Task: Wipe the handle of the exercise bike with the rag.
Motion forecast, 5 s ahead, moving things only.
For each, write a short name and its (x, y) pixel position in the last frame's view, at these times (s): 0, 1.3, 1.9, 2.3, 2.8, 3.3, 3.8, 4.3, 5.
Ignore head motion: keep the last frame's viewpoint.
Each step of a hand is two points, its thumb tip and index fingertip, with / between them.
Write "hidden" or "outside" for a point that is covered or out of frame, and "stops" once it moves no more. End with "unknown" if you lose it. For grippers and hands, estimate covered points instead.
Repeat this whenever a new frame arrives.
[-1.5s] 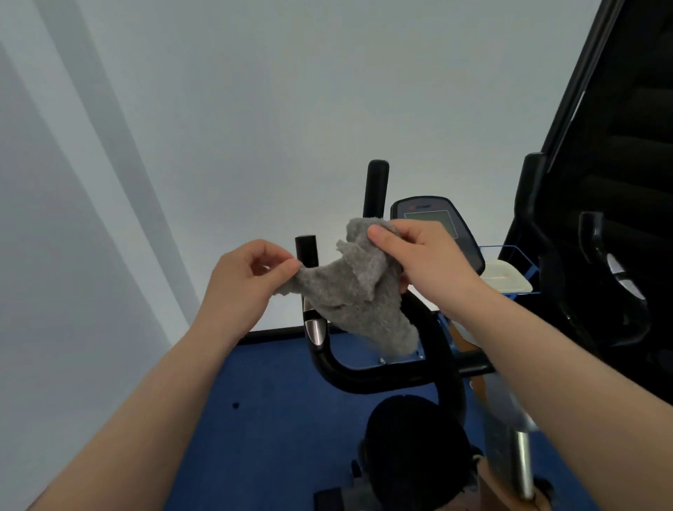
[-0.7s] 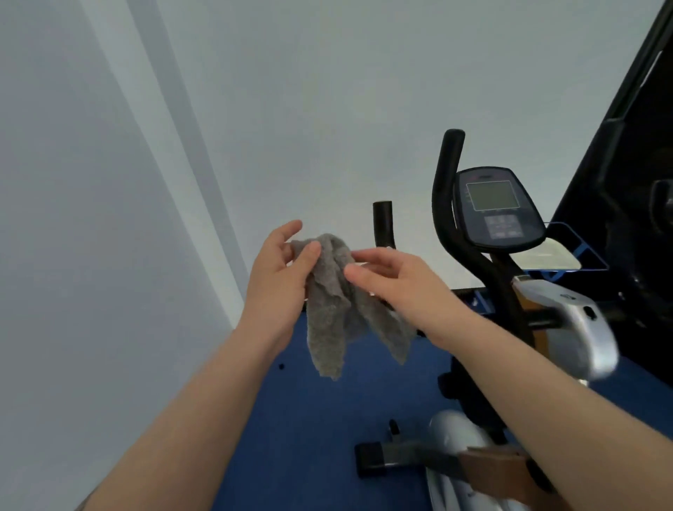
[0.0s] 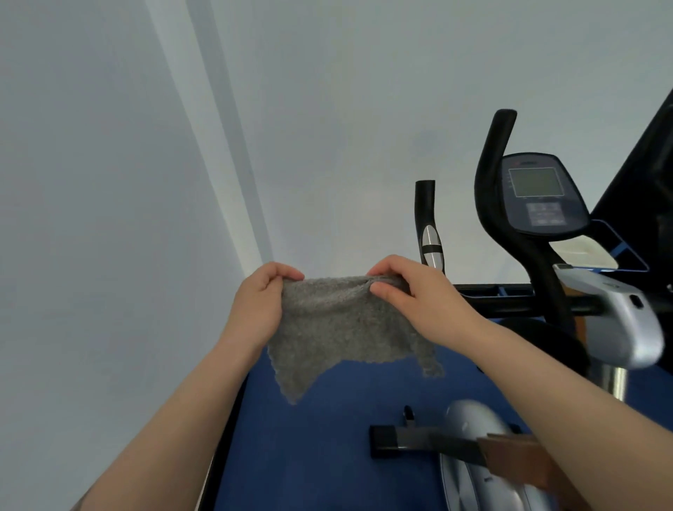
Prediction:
gray rag: (343, 325) (427, 271) (520, 234) (482, 209) (475, 211) (471, 210) (486, 184) (501, 208) (493, 202)
left hand: (278, 273)/(304, 280) (401, 254)/(401, 237) (492, 211)/(491, 212) (461, 186)/(474, 179) (435, 188)/(458, 190) (438, 187)/(458, 191) (437, 186)/(457, 187) (447, 180)/(462, 178) (460, 178)/(464, 184)
right hand: (372, 283)/(366, 280) (438, 230)/(420, 245) (550, 183)/(537, 196) (493, 183)/(503, 189) (487, 200)/(493, 201) (465, 175)/(490, 200) (485, 167)/(497, 158) (511, 196)/(506, 199) (497, 198)/(500, 201)

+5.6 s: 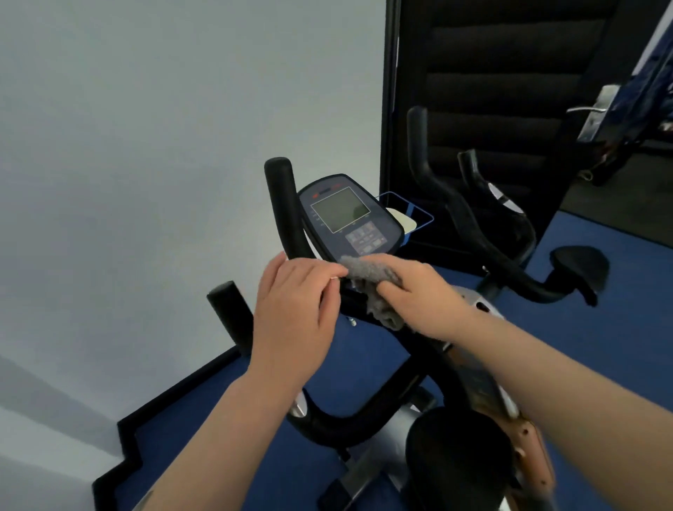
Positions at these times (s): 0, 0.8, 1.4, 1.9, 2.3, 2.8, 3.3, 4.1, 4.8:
gray rag: (374, 287) (440, 318) (449, 340) (476, 330) (434, 310) (415, 298) (442, 308) (428, 300) (443, 322)
left hand: (326, 278)/(341, 275) (365, 314)/(361, 295) (374, 308)/(372, 293) (415, 325)/(408, 307) stops
right hand: (381, 285)/(349, 272) (445, 325)/(417, 289) (448, 339)/(429, 324) (487, 325)/(467, 298) (428, 296)/(411, 294) (422, 290)/(409, 287) (446, 294)/(427, 285) (429, 286)/(413, 291) (452, 318)/(427, 307)

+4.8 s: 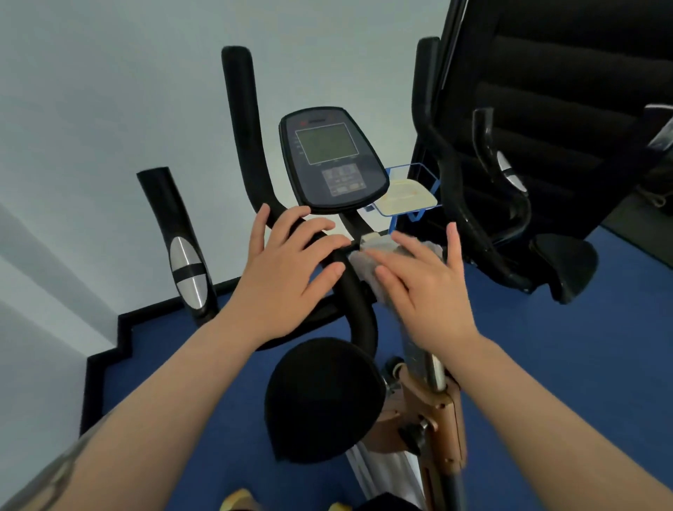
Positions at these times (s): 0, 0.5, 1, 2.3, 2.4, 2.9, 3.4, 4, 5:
gray rag: (379, 269) (417, 266) (388, 261) (417, 286) (405, 272) (372, 234) (361, 233) (377, 241) (381, 272)
right hand: (385, 264)/(371, 252) (367, 266)/(357, 258) (395, 273)/(387, 250) (420, 284)/(424, 253) (411, 255)/(405, 233) (376, 222)/(371, 233) (369, 222)/(362, 226) (383, 226)/(380, 240) (384, 269)/(376, 261)

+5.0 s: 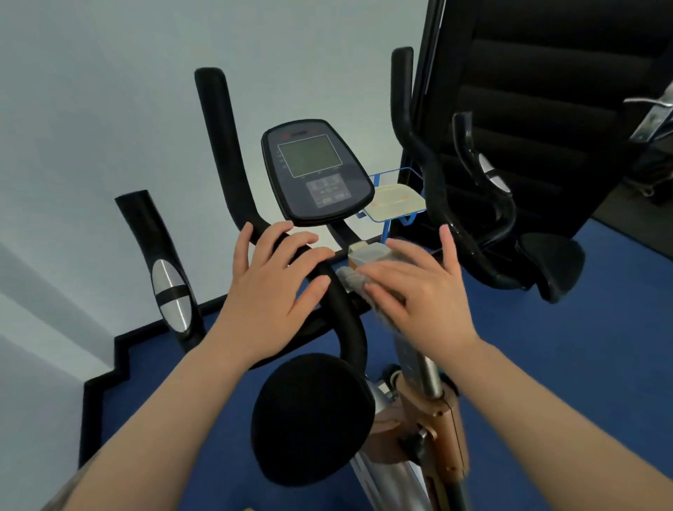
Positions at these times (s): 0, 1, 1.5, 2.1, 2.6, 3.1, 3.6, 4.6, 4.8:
gray rag: (368, 282) (382, 265) (383, 264) (382, 268) (383, 267) (370, 274) (384, 266) (370, 275) (380, 265)
right hand: (370, 279)/(363, 272) (358, 277)/(355, 285) (342, 259)/(342, 271) (363, 276)/(356, 281) (343, 258)/(341, 271) (374, 293)/(366, 282) (349, 260)/(347, 276) (369, 291)/(366, 281) (347, 262)/(344, 273)

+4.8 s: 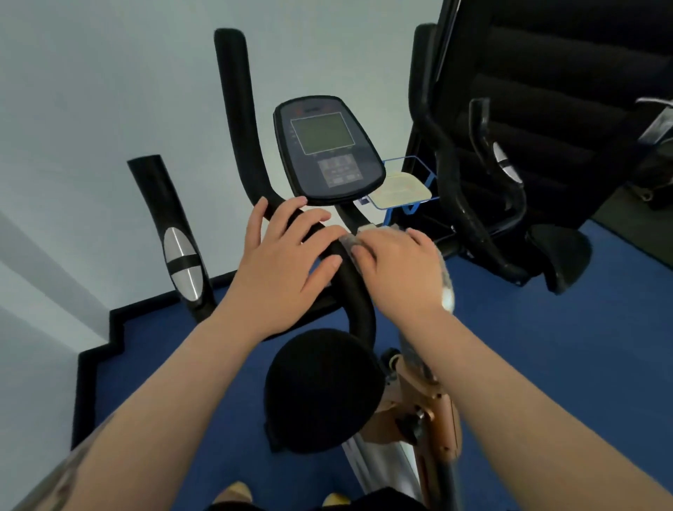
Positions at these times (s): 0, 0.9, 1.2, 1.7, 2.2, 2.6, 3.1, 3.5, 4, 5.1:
gray rag: (391, 248) (379, 255) (380, 251) (375, 251) (362, 249) (360, 248) (333, 255) (325, 242) (282, 203) (257, 144)
left hand: (336, 251)/(341, 234) (336, 253)/(341, 235) (336, 252)/(341, 234) (337, 252)/(341, 234) (336, 251)/(340, 234) (337, 250)/(341, 230) (255, 238)/(265, 196) (220, 257)/(240, 230) (185, 170)/(196, 143) (182, 171)/(182, 175)
right hand: (359, 242)/(355, 253) (377, 267)/(375, 260) (375, 269)/(373, 262) (373, 262)/(371, 255) (364, 242)/(359, 251) (360, 233)/(363, 254) (339, 254)/(336, 224) (331, 233)/(323, 225) (281, 164)/(286, 185) (249, 125)/(255, 125)

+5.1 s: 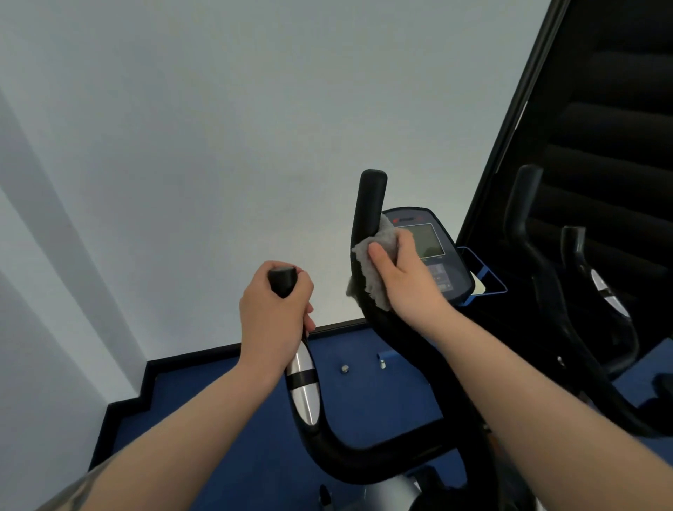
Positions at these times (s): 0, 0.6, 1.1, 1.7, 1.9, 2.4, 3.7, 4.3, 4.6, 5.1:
gray rag: (373, 258) (386, 209) (361, 189) (373, 176) (377, 220) (390, 265) (434, 423) (368, 451) (357, 455) (367, 461)
left hand: (302, 276)/(303, 280) (303, 275)/(301, 284) (303, 275)/(301, 285) (304, 277)/(302, 285) (304, 277)/(301, 286) (304, 276)/(300, 283) (318, 362)/(295, 350) (305, 361)/(301, 354) stops
right hand: (371, 242)/(373, 240) (378, 205)/(383, 191) (344, 157)/(357, 174) (373, 166)/(375, 163) (376, 216)/(374, 216) (385, 267)/(384, 235) (442, 459)/(402, 418) (361, 467)/(368, 447) (337, 462)/(358, 460) (353, 480)/(373, 463)

